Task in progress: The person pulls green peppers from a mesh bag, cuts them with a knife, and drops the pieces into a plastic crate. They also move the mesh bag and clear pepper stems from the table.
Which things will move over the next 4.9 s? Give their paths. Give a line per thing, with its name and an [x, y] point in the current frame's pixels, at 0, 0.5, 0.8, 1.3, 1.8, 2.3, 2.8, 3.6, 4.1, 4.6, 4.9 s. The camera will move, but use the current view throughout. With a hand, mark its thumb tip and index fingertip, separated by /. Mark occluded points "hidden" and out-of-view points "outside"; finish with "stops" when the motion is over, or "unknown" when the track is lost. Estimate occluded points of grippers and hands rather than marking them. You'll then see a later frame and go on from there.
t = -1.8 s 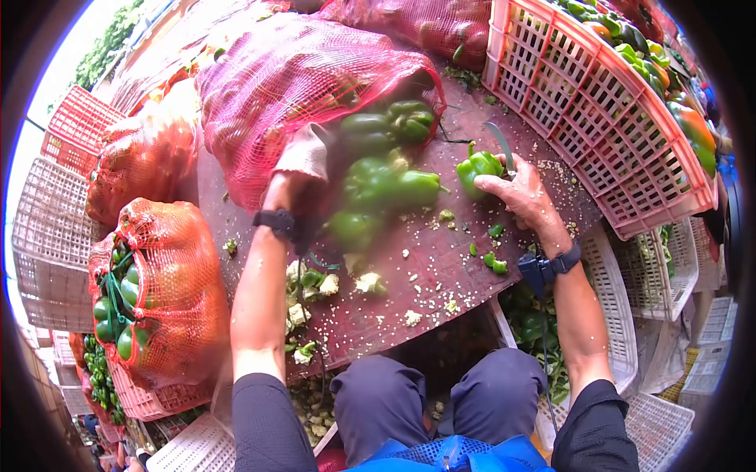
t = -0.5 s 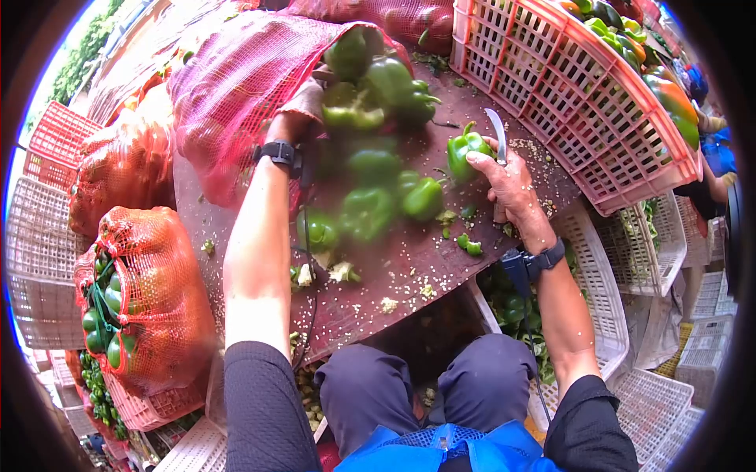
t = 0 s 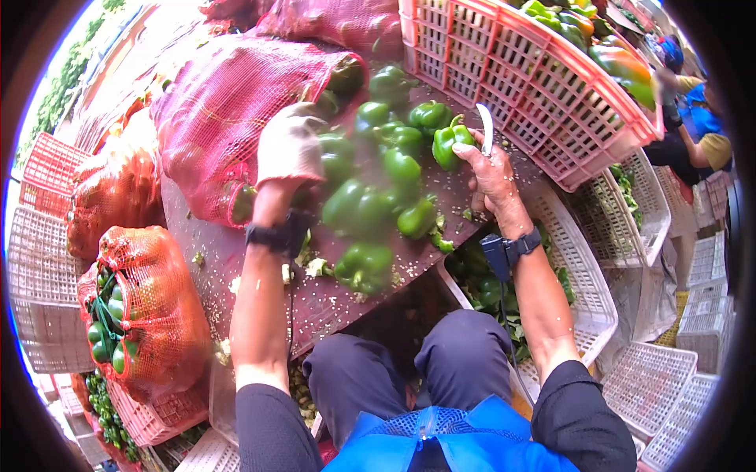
curved knife: [487, 132] [527, 216] [547, 279] [533, 300] [587, 301] [587, 290] [612, 302] [570, 245] [532, 281] [420, 257] [367, 245]
bright green pepper: [452, 145] [468, 233] [466, 258] [456, 255] [532, 308] [530, 298] [525, 276] [526, 270] hidden hidden hidden
large green pepper: [354, 209] [338, 195] stops
round green pepper: [390, 86] [420, 89] stops
left hand: [332, 160]/[321, 132] [482, 245]/[464, 205] [469, 279]/[484, 255] [435, 254]/[453, 239] [515, 283]/[513, 260] [529, 274]/[526, 260] [517, 287]/[527, 277] [510, 283]/[509, 259] [519, 269]/[507, 263] [238, 285]/[238, 272] [306, 283]/[302, 270]
right hand: [458, 147]/[461, 135] [483, 272]/[491, 210] [543, 320]/[511, 300] [540, 341]/[516, 326] [552, 347]/[562, 290] [550, 326]/[549, 307] [578, 330]/[592, 292] [548, 263]/[559, 246] [513, 300]/[514, 272] [409, 301]/[423, 247] [375, 283]/[364, 238]

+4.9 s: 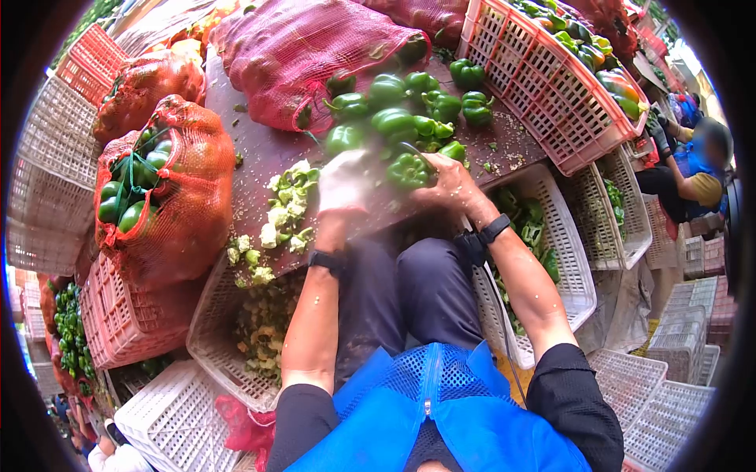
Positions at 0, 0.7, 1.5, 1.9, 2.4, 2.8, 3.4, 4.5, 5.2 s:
curved knife: [418, 157] [480, 179] [519, 159] [534, 178] [586, 218] [526, 188] [528, 187] [559, 198] [498, 151]
lobed green pepper: [408, 171] [458, 166] [480, 175] [478, 193] [479, 169] [507, 208] [509, 204] [534, 213] hidden
left hand: [366, 171]/[365, 159] [462, 165]/[453, 152] [475, 170]/[471, 147] [479, 187]/[481, 171] [460, 138]/[482, 145] [491, 175]/[493, 186] [501, 186]/[498, 192] [516, 219]/[520, 198] [328, 176]/[322, 158]
right hand: [417, 189]/[416, 152] [486, 193]/[482, 206] [487, 186]/[486, 159] [498, 200]/[493, 185] [550, 210]/[553, 205] [524, 221]/[536, 186] [527, 209]/[531, 190] [530, 215]/[530, 200] [447, 156]/[465, 147]

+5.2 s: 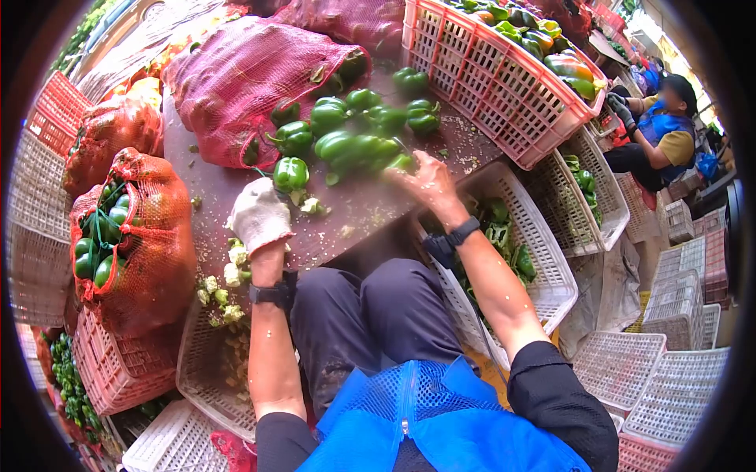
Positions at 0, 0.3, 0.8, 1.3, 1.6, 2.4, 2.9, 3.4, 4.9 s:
curved knife: [442, 159] [414, 145] [441, 180] [458, 178] [467, 178] [522, 197] [513, 198] [503, 199] [439, 128]
small light green pepper: [400, 165] [400, 163] [406, 180] [405, 178] [435, 183] [451, 198] [480, 216] [475, 209] hidden
dark green pepper: [423, 117] [423, 117] [423, 117] [423, 117] [423, 117] [423, 117] [423, 117] [423, 117] [419, 145]
left hand: [277, 210]/[269, 194] [360, 173]/[358, 156] [411, 189]/[412, 175] [386, 148]/[406, 150] [411, 154]/[424, 153] [424, 164]/[438, 174] [468, 240]/[483, 213] [462, 224]/[470, 202] [385, 166]/[385, 146]
right hand: [390, 174]/[411, 160] [394, 178]/[408, 152] [436, 203]/[440, 204] [461, 220]/[457, 212] [448, 199]/[454, 176] [492, 207]/[487, 191] [487, 230]/[496, 197] [485, 216]/[487, 204] [421, 175]/[426, 130]

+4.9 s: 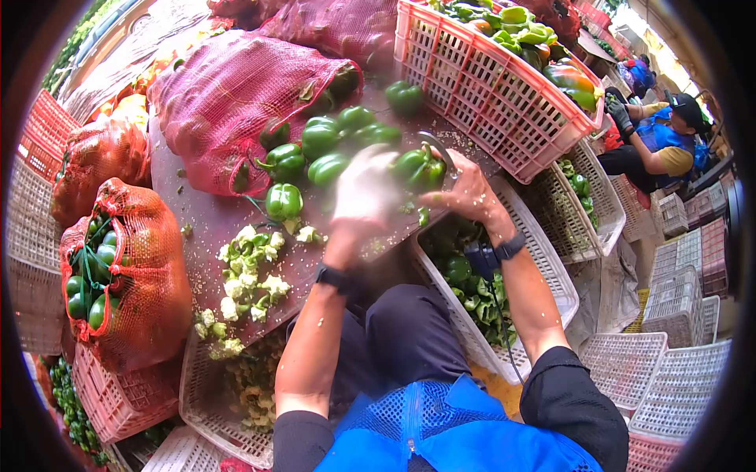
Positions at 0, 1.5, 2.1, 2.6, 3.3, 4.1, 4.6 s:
curved knife: [441, 151] [484, 199] [513, 210] [572, 227] [476, 206] [543, 236] hidden
dark green pepper: [418, 169] [454, 218] [457, 240] [446, 226] [471, 229] [495, 233] [499, 234]
left hand: [384, 194]/[383, 171] [456, 225]/[458, 211] [448, 227]/[443, 216] [434, 178]/[441, 173] [395, 187]/[399, 172] [476, 232]/[474, 223] [497, 231]/[489, 206]
right hand: [423, 203]/[426, 153] [455, 225]/[457, 205] [470, 231]/[471, 218] [540, 226]/[541, 220] [460, 224]/[468, 211] [513, 235]/[510, 231] [506, 245]/[513, 230]

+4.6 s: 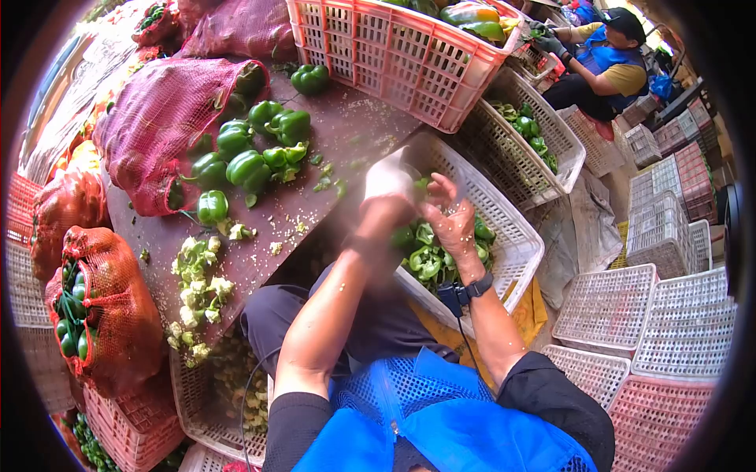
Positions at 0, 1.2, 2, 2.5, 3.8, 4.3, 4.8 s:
curved knife: hidden hidden [310, 224] [322, 170] [372, 180] [447, 173] hidden
large green pepper: [248, 170] [243, 172] [301, 214] [294, 206] [341, 205] [322, 198] [378, 226]
left hand: [416, 187]/[403, 163] [184, 244]/[183, 244] [293, 223]/[291, 183] [304, 238]/[285, 182] [360, 215]/[354, 186] [289, 165]/[327, 153] [376, 221]/[375, 195]
right hand: [424, 199]/[432, 181] [249, 194]/[262, 144] [318, 228]/[275, 200] [325, 228]/[325, 171] [354, 227]/[342, 187] [416, 195]/[398, 175] [390, 232]/[381, 188]

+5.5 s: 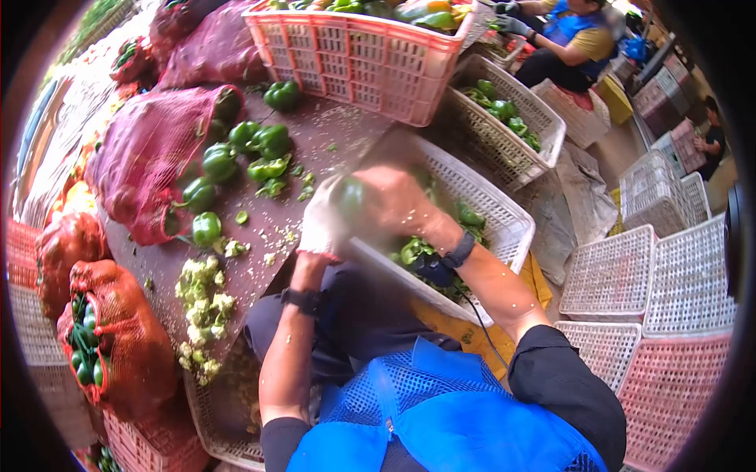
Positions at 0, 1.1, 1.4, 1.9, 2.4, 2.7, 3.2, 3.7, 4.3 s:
curved knife: hidden [459, 121] [424, 139] [349, 182] [346, 194] [274, 158] [270, 165] [266, 171] [274, 172]
large green pepper: [353, 201] [381, 176] [389, 190] [342, 200] [352, 215] hidden hidden hidden hidden
misshapen green pepper: [268, 169] [268, 169] [268, 169] [268, 169] [268, 169] [268, 169] [293, 142] hidden hidden
left hand: [354, 208]/[344, 176] [388, 190]/[367, 158] [377, 208]/[374, 173] [339, 206]/[332, 190] [226, 231]/[221, 224] [186, 292]/[183, 283] [188, 267]/[187, 257] [214, 276]/[210, 268] [282, 217]/[268, 202]
right hand: [360, 203]/[352, 179] [420, 141]/[426, 127] [380, 205]/[368, 172] [340, 215]/[336, 189] [351, 219]/[346, 205] [280, 182]/[283, 158] [306, 133]/[306, 138] [284, 194]/[268, 170] [288, 220]/[292, 213]

